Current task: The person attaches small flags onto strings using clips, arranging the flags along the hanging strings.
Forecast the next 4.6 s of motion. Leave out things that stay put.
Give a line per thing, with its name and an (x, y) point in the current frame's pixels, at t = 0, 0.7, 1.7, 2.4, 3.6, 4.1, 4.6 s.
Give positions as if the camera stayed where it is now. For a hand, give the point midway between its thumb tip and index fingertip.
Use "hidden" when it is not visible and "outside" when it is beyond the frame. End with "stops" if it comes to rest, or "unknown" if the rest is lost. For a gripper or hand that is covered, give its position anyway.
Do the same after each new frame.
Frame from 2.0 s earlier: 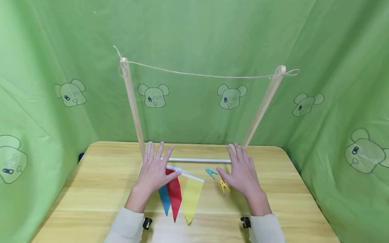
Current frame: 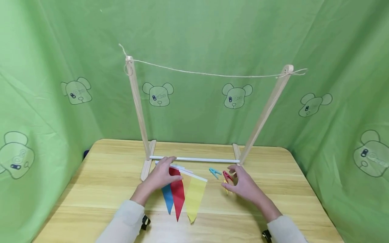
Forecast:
left hand: (189, 166) (192, 168) (194, 170) (193, 174) (194, 176) stops
right hand: (234, 175) (234, 185) (236, 190) stops

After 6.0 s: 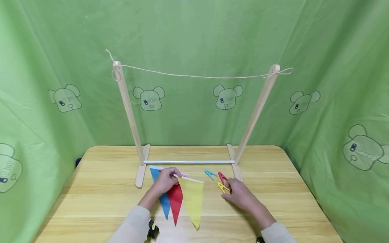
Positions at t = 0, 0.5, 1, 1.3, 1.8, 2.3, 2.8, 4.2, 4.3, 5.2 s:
yellow triangular flag: (193, 197) (192, 196) (192, 195) (192, 195) (195, 191) (193, 190) (190, 190) (190, 181) (190, 182) (189, 173)
yellow clothespin: (223, 188) (223, 188) (223, 188) (224, 188) (223, 186) (222, 184) (222, 180) (225, 166) (225, 165) (228, 156)
left hand: (188, 178) (190, 173) (191, 172) (191, 173) (191, 171) (191, 170) (190, 168) (190, 163) (189, 163) (189, 156)
right hand: (233, 191) (233, 191) (233, 191) (233, 191) (232, 189) (232, 186) (233, 181) (236, 167) (236, 166) (238, 158)

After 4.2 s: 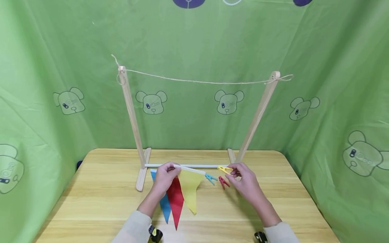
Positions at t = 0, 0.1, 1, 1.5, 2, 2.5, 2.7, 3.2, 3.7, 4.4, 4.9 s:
yellow triangular flag: (190, 185) (190, 185) (190, 176) (192, 169) (194, 164) (196, 157) (197, 155) (198, 150) (201, 146) (208, 138) (211, 136)
yellow clothespin: (226, 169) (226, 169) (228, 160) (231, 154) (235, 146) (238, 142) (239, 138) (240, 132) (244, 126) (253, 115) (257, 107)
left hand: (191, 167) (190, 166) (190, 159) (192, 155) (194, 149) (196, 143) (197, 140) (199, 136) (201, 131) (206, 123) (211, 120)
right hand: (236, 171) (237, 170) (239, 161) (242, 156) (246, 148) (250, 143) (252, 140) (253, 133) (256, 128) (265, 116) (268, 109)

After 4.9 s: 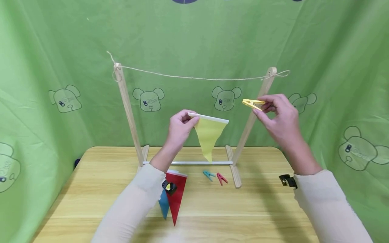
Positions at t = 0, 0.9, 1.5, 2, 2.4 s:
yellow triangular flag: (208, 133) (218, 125) (226, 117) (231, 112) (236, 108)
yellow clothespin: (253, 104) (262, 87) (265, 79) (264, 75) (263, 73)
left hand: (208, 117) (216, 109) (224, 101) (229, 96) (233, 92)
right hand: (264, 106) (274, 87) (277, 80) (277, 76) (277, 73)

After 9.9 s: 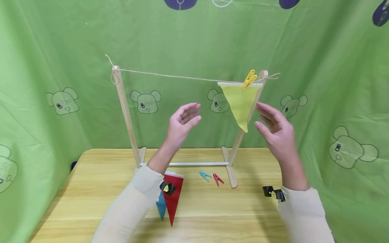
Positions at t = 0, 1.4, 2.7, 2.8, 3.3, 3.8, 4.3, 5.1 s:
left hand: (208, 111) (186, 136) (176, 157) (175, 158) (172, 163) (168, 167) (169, 168) (170, 174)
right hand: (266, 115) (245, 145) (229, 166) (228, 167) (226, 172) (225, 176) (224, 179) (225, 181)

